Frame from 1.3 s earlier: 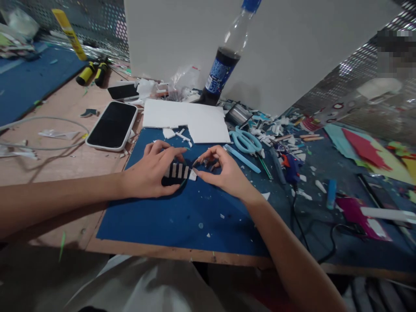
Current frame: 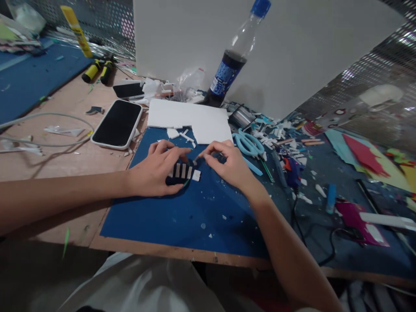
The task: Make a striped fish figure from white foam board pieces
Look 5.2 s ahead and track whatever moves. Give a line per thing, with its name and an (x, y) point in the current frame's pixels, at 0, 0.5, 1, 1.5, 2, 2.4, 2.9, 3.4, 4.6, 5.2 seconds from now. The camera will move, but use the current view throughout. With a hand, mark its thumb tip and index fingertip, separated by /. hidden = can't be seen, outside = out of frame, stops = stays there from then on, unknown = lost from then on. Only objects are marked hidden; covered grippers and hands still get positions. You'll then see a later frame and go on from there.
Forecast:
white foam fish tail piece: (231, 150) (231, 150) (231, 150) (231, 150) (234, 150) (233, 153) (237, 144) (210, 132) (225, 141) (226, 139)
left hand: (183, 182)/(191, 152) (182, 182)/(191, 153) (182, 182)/(191, 153) (182, 181)/(192, 154) (184, 180)/(192, 152) (197, 172)/(207, 142) (235, 150)/(255, 135) (224, 139)/(233, 117) (226, 155)/(232, 146) (231, 116)/(230, 112)
right hand: (205, 155)/(205, 161) (240, 130)/(235, 146) (252, 138)/(255, 129) (228, 161)/(240, 153) (234, 171)/(237, 152) (231, 167)/(236, 150) (250, 149)/(244, 141) (248, 140)/(264, 121) (291, 121)/(264, 125) (305, 125)/(280, 134)

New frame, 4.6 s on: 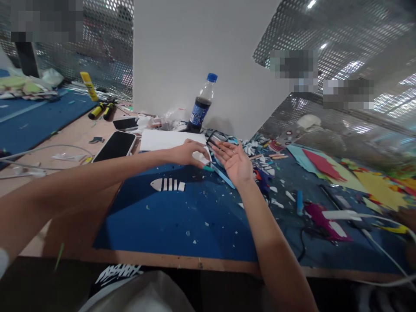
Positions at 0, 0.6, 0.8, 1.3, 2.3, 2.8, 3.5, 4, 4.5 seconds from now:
white foam fish tail piece: (202, 158) (202, 156) (202, 156) (202, 154) (177, 163) (178, 169) (173, 164) (173, 162) (172, 156)
blue hot glue gun: (263, 180) (263, 180) (263, 180) (263, 180) (263, 180) (263, 180) (271, 172) (237, 153) (220, 154)
left hand: (203, 169)/(208, 162) (205, 139)/(205, 137) (203, 139)/(205, 133) (202, 166)/(212, 156) (182, 166)/(182, 158) (182, 172)/(183, 163) (173, 167)/(176, 157) (174, 166)/(176, 152) (172, 159)/(173, 152)
right hand: (239, 141)/(226, 145) (254, 143)/(242, 150) (244, 144)/(235, 154) (222, 148)/(213, 146) (229, 150)/(224, 155) (235, 150)/(244, 134) (263, 170)/(268, 176) (228, 157)/(235, 161) (212, 162)/(222, 165)

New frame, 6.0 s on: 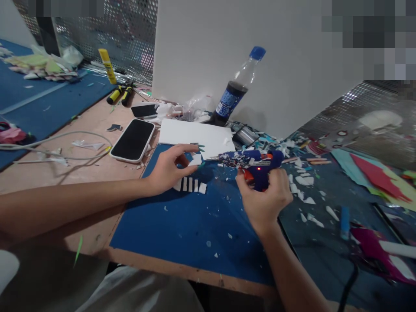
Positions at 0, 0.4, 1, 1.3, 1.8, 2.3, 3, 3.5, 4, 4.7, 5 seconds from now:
white foam fish tail piece: (196, 160) (197, 162) (196, 155) (192, 151) (197, 159) (199, 161) stops
blue hot glue gun: (255, 162) (252, 163) (263, 159) (266, 158) (268, 159) (265, 159) (252, 162) (245, 161) stops
left hand: (196, 166)/(198, 151) (198, 168)/(200, 151) (193, 157)/(200, 150) (196, 151)/(189, 148) (200, 163)/(206, 159) (195, 159)/(203, 146) (199, 167)/(201, 158) stops
right hand: (243, 170)/(256, 177) (243, 170)/(254, 173) (248, 166)/(262, 179) (249, 165)/(263, 177) (250, 165)/(261, 172) (248, 165)/(259, 172) (245, 172)/(252, 170) (241, 170)/(247, 170) (242, 170)/(246, 168) (245, 170)/(248, 168) (245, 171)/(248, 166)

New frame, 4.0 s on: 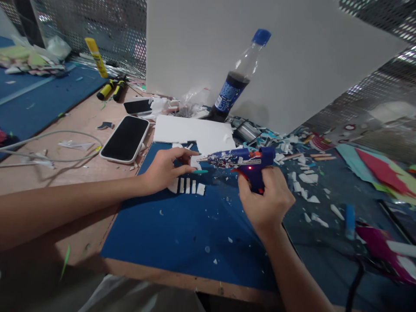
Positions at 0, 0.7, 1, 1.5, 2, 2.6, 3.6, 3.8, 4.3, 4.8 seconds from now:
blue hot glue gun: (246, 160) (247, 159) (247, 160) (247, 160) (257, 158) (304, 163) (249, 159) stops
right hand: (243, 170)/(248, 168) (247, 170)/(249, 168) (247, 171)/(250, 166) (247, 170)/(250, 165) (261, 171)/(264, 160) (282, 163)/(299, 165) (245, 170)/(254, 166) (246, 170)/(254, 165) (251, 169)/(256, 165) (251, 169)/(256, 165)

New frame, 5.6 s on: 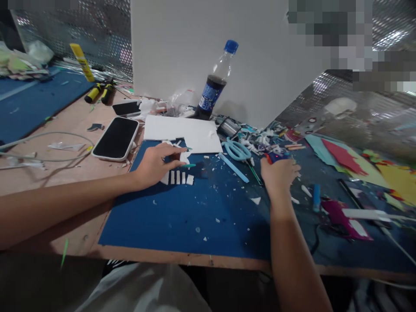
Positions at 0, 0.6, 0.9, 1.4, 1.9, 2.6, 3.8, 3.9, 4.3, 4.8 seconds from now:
white foam fish tail piece: (185, 158) (199, 169) (201, 173) (207, 171) (203, 174) (205, 175) (202, 179) stops
blue hot glue gun: (276, 156) (263, 166) stops
left hand: (185, 158)/(187, 150) (196, 173)/(202, 160) (199, 177)/(203, 160) (205, 213)/(199, 191) (202, 212)/(196, 192) (188, 192)/(188, 174) (185, 186)/(184, 172) stops
right hand: (262, 158)/(283, 159) (221, 156)/(214, 168) (209, 161)/(207, 177) (212, 160)/(218, 174) (208, 164)/(210, 177) (210, 183)/(209, 168) (212, 184)/(207, 167) (216, 173)/(212, 164) (216, 164)/(217, 178) (203, 175)/(209, 174)

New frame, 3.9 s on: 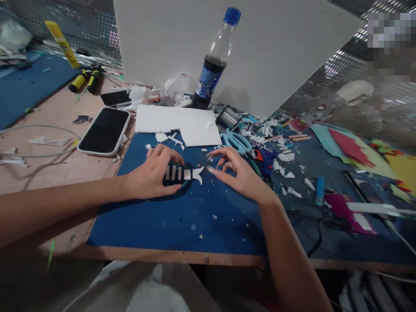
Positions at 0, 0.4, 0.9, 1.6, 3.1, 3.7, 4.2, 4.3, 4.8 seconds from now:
striped white foam fish body: (174, 173) (175, 172) (175, 172) (173, 172) (176, 165) (176, 166) stops
left hand: (180, 181)/(178, 166) (179, 179)/(175, 166) (180, 180)/(176, 166) (165, 173)/(166, 158) (179, 175)/(183, 156) (179, 175)/(183, 159) stops
right hand: (212, 168)/(209, 158) (212, 159)/(214, 172) (199, 170)/(205, 169) (195, 167)/(195, 163) (201, 171)/(201, 162) (203, 171)/(201, 162) (203, 174)/(201, 165) stops

